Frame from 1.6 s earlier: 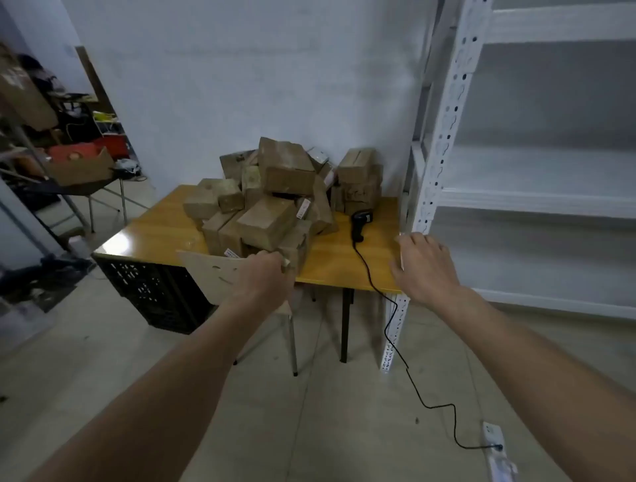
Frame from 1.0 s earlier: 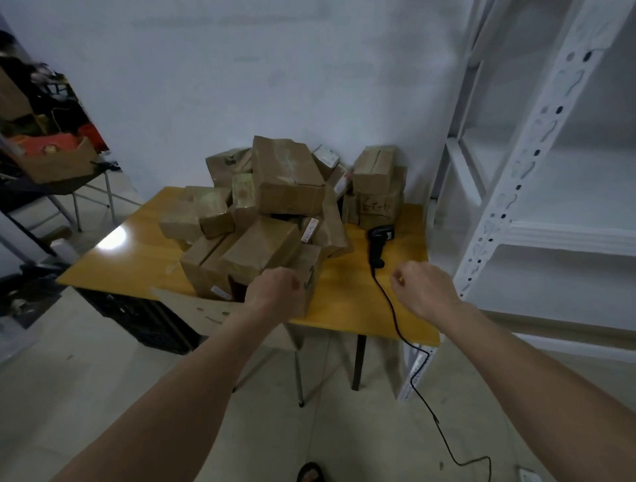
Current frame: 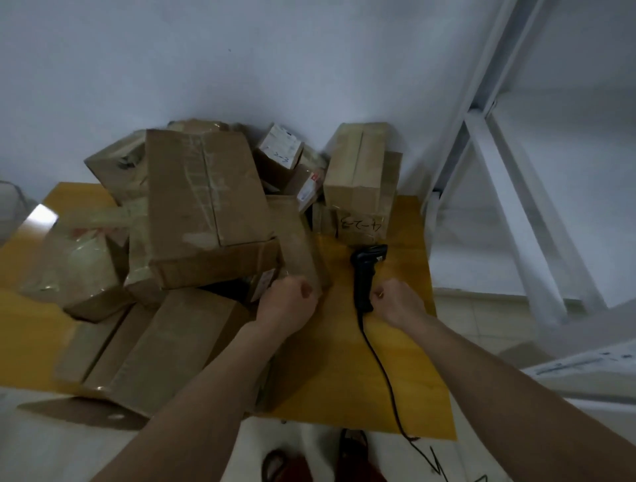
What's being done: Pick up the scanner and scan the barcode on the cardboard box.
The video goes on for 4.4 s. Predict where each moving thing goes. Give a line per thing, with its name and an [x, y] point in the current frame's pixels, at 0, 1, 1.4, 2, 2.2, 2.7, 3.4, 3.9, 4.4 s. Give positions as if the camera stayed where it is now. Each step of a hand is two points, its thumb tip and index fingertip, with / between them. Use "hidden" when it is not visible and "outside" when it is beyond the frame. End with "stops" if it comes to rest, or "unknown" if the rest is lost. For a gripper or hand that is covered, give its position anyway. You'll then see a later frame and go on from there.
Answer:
black corded barcode scanner: [365, 273] [361, 272] [368, 251] [307, 192] [294, 193] [295, 199] [422, 232] [466, 302] [421, 323]
large flat brown cardboard box: [209, 207] [209, 207] [209, 207] [209, 207] [216, 206] [220, 202] [331, 225] [368, 299] [361, 320]
left hand: [314, 288]/[313, 286] [310, 281]/[310, 283] [320, 276]/[321, 277] [199, 206]/[173, 181] [175, 219]/[148, 239] [184, 222]/[184, 240] [270, 256]/[280, 254] [355, 340]/[307, 287] [356, 334]/[304, 326]
right hand: [375, 293]/[375, 305] [348, 293]/[367, 277] [351, 262]/[354, 261] [285, 203]/[289, 202] [272, 205]/[279, 197] [271, 212]/[280, 206] [399, 232]/[410, 219] [446, 306]/[448, 296] [399, 329]/[404, 316]

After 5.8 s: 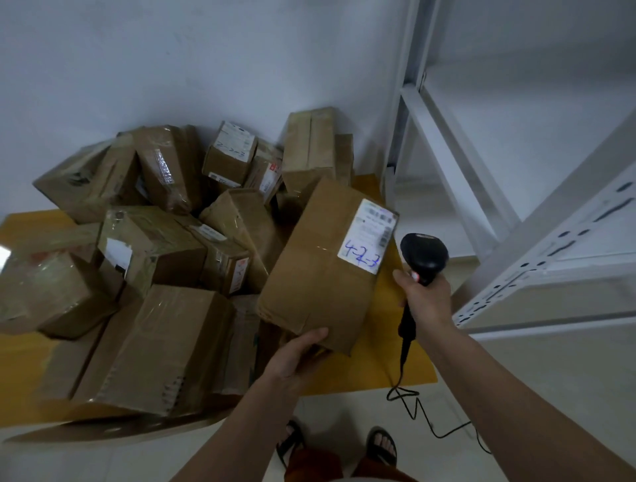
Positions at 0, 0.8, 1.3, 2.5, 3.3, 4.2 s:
black corded barcode scanner: [419, 276] [396, 241] [372, 227] [365, 215] [435, 269] outside
large flat brown cardboard box: [326, 264] [311, 204] [281, 230] [282, 214] [280, 271] [499, 381]
left hand: [332, 333]/[318, 313] [250, 270]/[265, 261] [256, 256]/[261, 235] [257, 247]/[233, 204] [282, 267]/[241, 237] outside/[555, 414]
right hand: [397, 269]/[406, 265] [357, 238]/[360, 220] [333, 228]/[344, 207] [330, 214]/[334, 192] [398, 278]/[403, 259] outside

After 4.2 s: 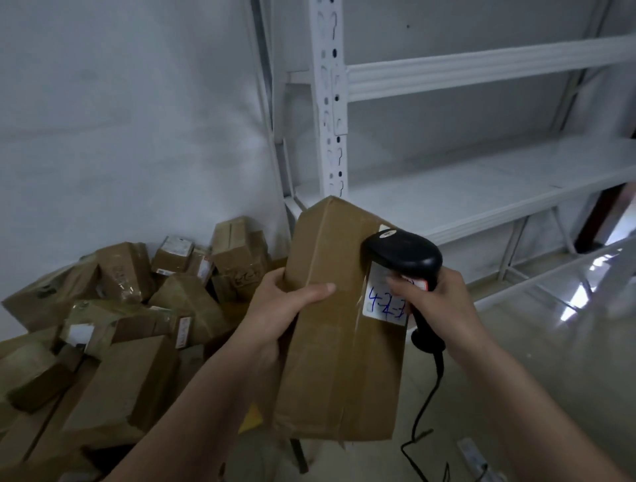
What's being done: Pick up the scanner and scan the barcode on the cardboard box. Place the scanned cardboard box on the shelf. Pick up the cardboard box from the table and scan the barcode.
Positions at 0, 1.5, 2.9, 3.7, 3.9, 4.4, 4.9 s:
black corded barcode scanner: [412, 276] [444, 207] [374, 267] [246, 289] [253, 275] [263, 241] [265, 248]
large flat brown cardboard box: [343, 320] [343, 217] [351, 205] stops
left hand: [339, 289]/[301, 270] [415, 220]/[357, 194] [332, 313]/[315, 317] [196, 331]/[189, 330] [203, 316]/[195, 315] [239, 250]/[206, 246] [244, 244]/[207, 240]
right hand: [389, 277]/[393, 268] [428, 208]/[428, 203] [359, 278]/[360, 280] [227, 296]/[232, 296] [235, 278]/[239, 280] [249, 241]/[252, 242] [252, 248]/[254, 250]

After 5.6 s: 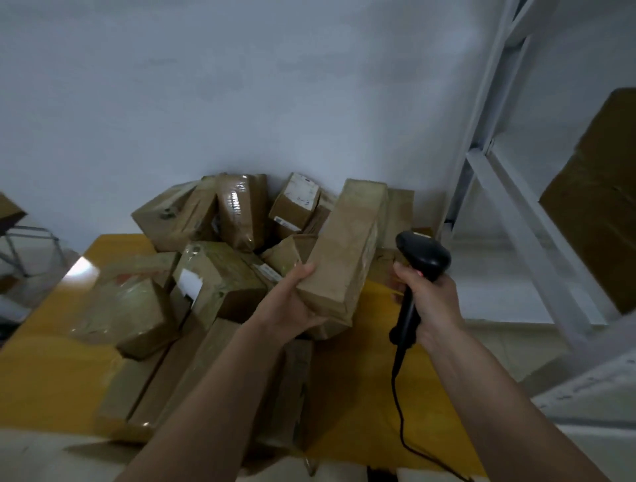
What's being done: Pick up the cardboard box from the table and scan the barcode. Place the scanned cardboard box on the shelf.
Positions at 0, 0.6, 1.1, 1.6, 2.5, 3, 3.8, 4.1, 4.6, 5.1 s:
black corded barcode scanner: [417, 278] [411, 411] outside [561, 440] outside outside hidden hidden hidden hidden
long taped tan cardboard box: [344, 248] [310, 323] [354, 325] [433, 329] [345, 292] [354, 303] [621, 407] outside hidden hidden
left hand: [325, 266]/[328, 265] [227, 409]/[305, 372] [253, 388]/[356, 398] outside/[416, 393] [294, 395]/[276, 293] [300, 396]/[285, 294] outside/[471, 311] unknown
right hand: [394, 265]/[402, 259] [371, 392]/[383, 354] [404, 470]/[420, 387] [478, 419]/[496, 363] outside outside unknown

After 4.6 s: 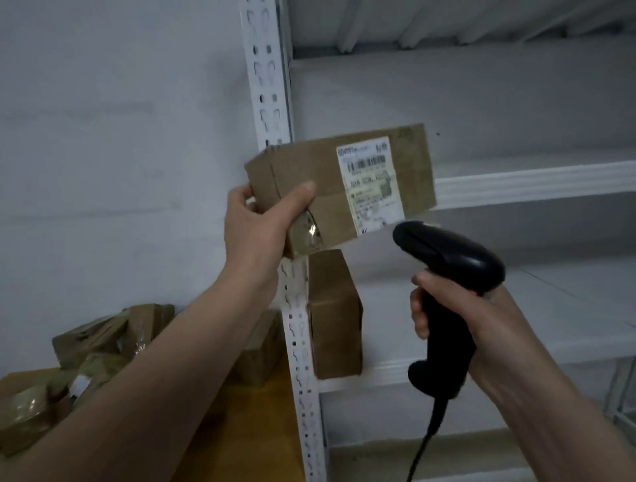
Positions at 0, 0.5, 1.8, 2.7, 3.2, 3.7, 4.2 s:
black corded barcode scanner: [449, 293] [438, 207] [351, 286] [171, 415] [211, 370] [257, 357] [260, 358]
long taped tan cardboard box: [343, 189] [344, 105] [317, 171] stops
left hand: [315, 188]/[270, 182] [351, 89]/[285, 88] [282, 286]/[248, 263] [112, 425]/[118, 417] [192, 379]/[189, 378] [261, 346]/[238, 330] [256, 343]/[229, 336]
right hand: [414, 285]/[410, 288] [404, 193]/[401, 195] [323, 280]/[322, 286] [148, 420]/[160, 413] [198, 370]/[200, 371] [248, 354]/[248, 360] [251, 355]/[251, 359]

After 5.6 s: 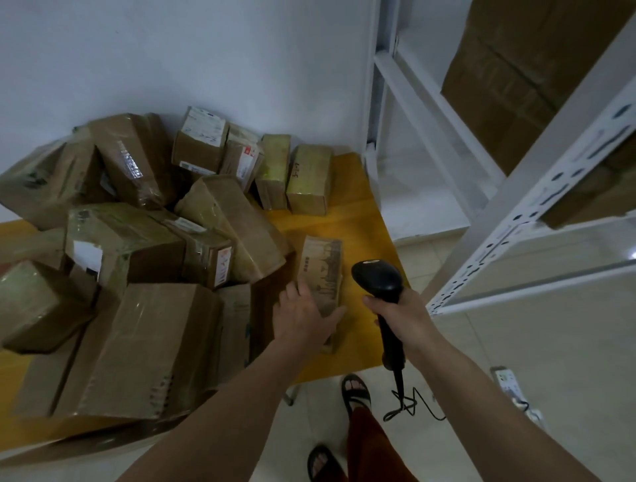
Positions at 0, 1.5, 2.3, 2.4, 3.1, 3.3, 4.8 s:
black corded barcode scanner: [385, 302] [355, 298] [555, 416] outside outside outside outside
small printed cardboard box: [320, 283] [276, 232] [377, 280] [413, 271] outside outside [610, 80]
left hand: [344, 303]/[298, 269] [281, 291]/[263, 242] [346, 373]/[347, 264] [385, 377]/[383, 252] outside outside outside
right hand: [362, 300]/[366, 299] [327, 299]/[331, 309] [493, 444]/[456, 371] outside/[539, 373] unknown

